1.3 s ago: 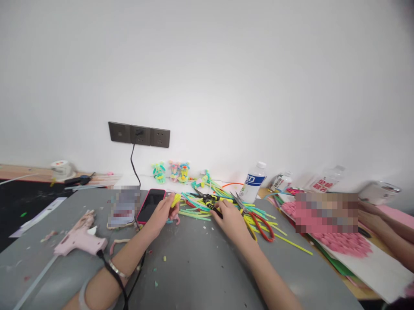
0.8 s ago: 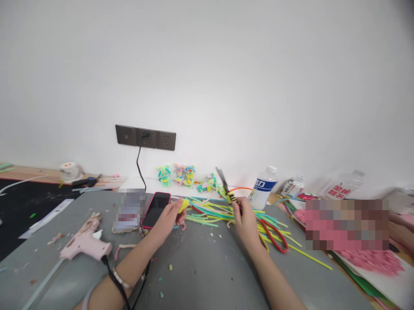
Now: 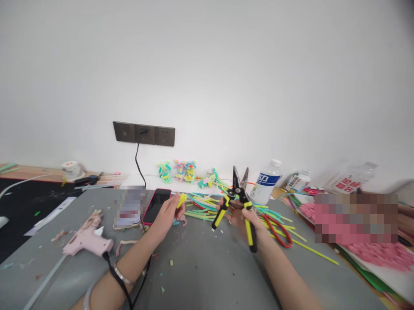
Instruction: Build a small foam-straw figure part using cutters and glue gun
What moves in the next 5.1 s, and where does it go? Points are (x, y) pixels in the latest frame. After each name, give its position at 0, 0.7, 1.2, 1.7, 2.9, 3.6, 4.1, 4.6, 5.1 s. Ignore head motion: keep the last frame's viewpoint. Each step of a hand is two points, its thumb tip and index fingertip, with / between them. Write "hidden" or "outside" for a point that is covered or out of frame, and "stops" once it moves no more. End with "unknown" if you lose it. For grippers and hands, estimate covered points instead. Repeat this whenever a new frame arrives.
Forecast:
black and yellow wire cutters: (237, 197) (221, 210) (202, 204) (203, 206) (202, 210) (210, 198) (210, 199) (211, 200) (212, 196)
left hand: (181, 193)/(182, 212) (177, 192)/(180, 210) (178, 193)/(181, 211) (179, 195)/(182, 213) (177, 194)/(179, 213) (177, 193)/(182, 210) (193, 208)/(191, 202) (184, 196)/(189, 202) (191, 204)/(190, 200)
right hand: (241, 210)/(229, 203) (213, 214)/(214, 204) (210, 216)/(206, 200) (211, 218)/(206, 200) (208, 223)/(204, 213) (212, 210)/(213, 200) (213, 210)/(213, 198) stops

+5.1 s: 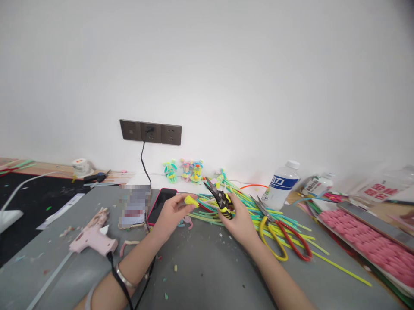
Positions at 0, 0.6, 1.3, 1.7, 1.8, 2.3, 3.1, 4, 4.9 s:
black and yellow wire cutters: (221, 200) (253, 191) (243, 198) (242, 204) (242, 205) (247, 206) stops
small yellow pipe cleaner bundle: (191, 201) (192, 205) (192, 205) (193, 201) (192, 200) (191, 199) (191, 200) (206, 222) (205, 216)
teal pipe cleaner: hidden hidden hidden hidden hidden hidden (264, 187) (245, 204) (235, 212)
left hand: (197, 206)/(196, 202) (200, 210)/(200, 206) (202, 209)/(203, 204) (195, 202)/(196, 196) (195, 202)/(194, 196) (194, 202)/(192, 196) (195, 203)/(194, 198) (208, 223)/(209, 208) (206, 216)/(207, 208)
right hand: (220, 210)/(221, 198) (241, 195)/(239, 191) (237, 205)/(239, 188) (236, 210)/(238, 196) (235, 209)/(238, 199) (221, 212)/(222, 214) (260, 190)/(260, 193) (233, 196)/(229, 203) (219, 208)/(218, 214)

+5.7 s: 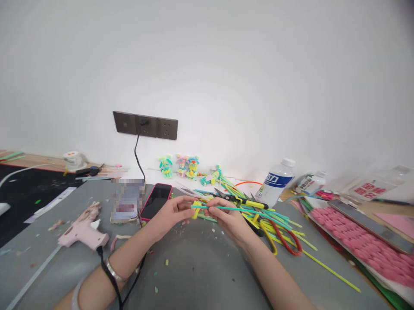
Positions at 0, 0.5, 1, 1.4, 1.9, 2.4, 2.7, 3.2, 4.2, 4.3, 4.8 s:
small yellow pipe cleaner bundle: (196, 209) (197, 216) (195, 216) (196, 222) (199, 224) (199, 221) (194, 212) (181, 193) (196, 214) (197, 224) (196, 228)
teal pipe cleaner: (238, 209) (248, 211) (244, 210) (240, 207) (232, 201) (232, 196) (227, 199) (198, 170) (208, 192) (212, 208) (218, 201)
left hand: (197, 212)/(200, 203) (199, 213)/(203, 207) (196, 205)/(200, 208) (198, 211)/(200, 215) (202, 219)/(207, 216) (199, 213)/(200, 213) (194, 203)/(195, 203) (178, 188)/(178, 186) (197, 208)/(195, 206) (200, 217)/(195, 215) (200, 220)/(196, 223)
right hand: (209, 208)/(209, 208) (204, 211)/(209, 214) (207, 209)/(209, 212) (207, 210)/(210, 212) (205, 212)/(208, 211) (207, 209)/(209, 209) (216, 199)/(213, 200) (244, 185)/(249, 203) (216, 198)/(217, 205) (210, 206)/(212, 211) (196, 220)/(202, 223)

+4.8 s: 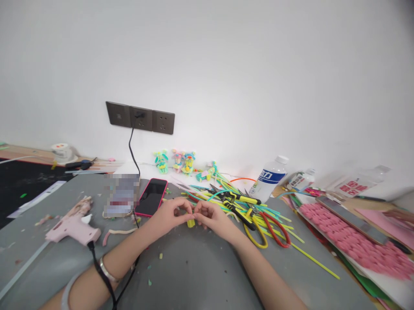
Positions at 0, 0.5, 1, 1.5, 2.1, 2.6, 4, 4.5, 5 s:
small yellow pipe cleaner bundle: (191, 222) (192, 223) (192, 224) (191, 224) (190, 222) (189, 221) (193, 208) (196, 220) (191, 229)
teal pipe cleaner: (213, 196) (215, 196) (215, 196) (215, 196) (214, 195) (214, 195) (207, 207) (208, 196) (199, 203)
left hand: (195, 215)/(191, 217) (197, 216)/(191, 220) (198, 215)/(191, 218) (198, 215)/(192, 219) (196, 210)/(189, 216) (190, 201)/(194, 208) (195, 210)/(195, 203) (196, 221)/(199, 213) (193, 206)/(193, 209)
right hand: (191, 215)/(196, 217) (193, 214)/(197, 220) (192, 215)/(198, 220) (194, 214)/(198, 219) (197, 205)/(198, 216) (194, 217)/(196, 213) (206, 199)/(201, 205) (214, 197)/(204, 193) (203, 202)/(199, 204)

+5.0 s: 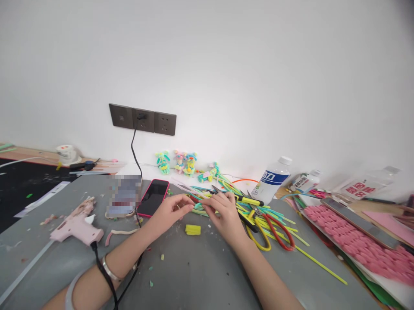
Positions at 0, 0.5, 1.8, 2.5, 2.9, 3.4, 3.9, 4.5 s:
teal pipe cleaner: (201, 204) (199, 209) (194, 207) (199, 207) (199, 210) (198, 206) (193, 205) (199, 207)
left hand: (194, 207)/(194, 210) (196, 210)/(192, 215) (192, 200)/(190, 207) (195, 209)/(193, 214) (198, 217)/(192, 222) (193, 205)/(191, 212) (190, 198)/(188, 203) (194, 208)/(192, 215)
right hand: (205, 204)/(201, 205) (204, 205)/(198, 206) (197, 212)/(199, 221) (206, 204)/(199, 203) (206, 206)/(198, 206) (206, 205)/(205, 210) (200, 210)/(198, 214) (208, 203)/(201, 204)

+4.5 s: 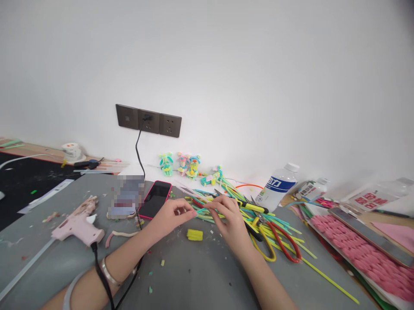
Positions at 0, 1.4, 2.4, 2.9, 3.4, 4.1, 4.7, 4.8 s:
left hand: (197, 212)/(194, 218) (195, 208)/(187, 217) (198, 215)/(191, 222) (195, 208)/(189, 215) (194, 204)/(188, 213) (201, 223)/(193, 229) (195, 205)/(190, 214) (195, 204)/(189, 212)
right hand: (211, 207)/(204, 208) (208, 213)/(207, 220) (209, 209)/(204, 208) (207, 211)/(207, 218) (201, 216)/(201, 223) (208, 210)/(204, 210) (206, 212)/(208, 219) (202, 214)/(206, 223)

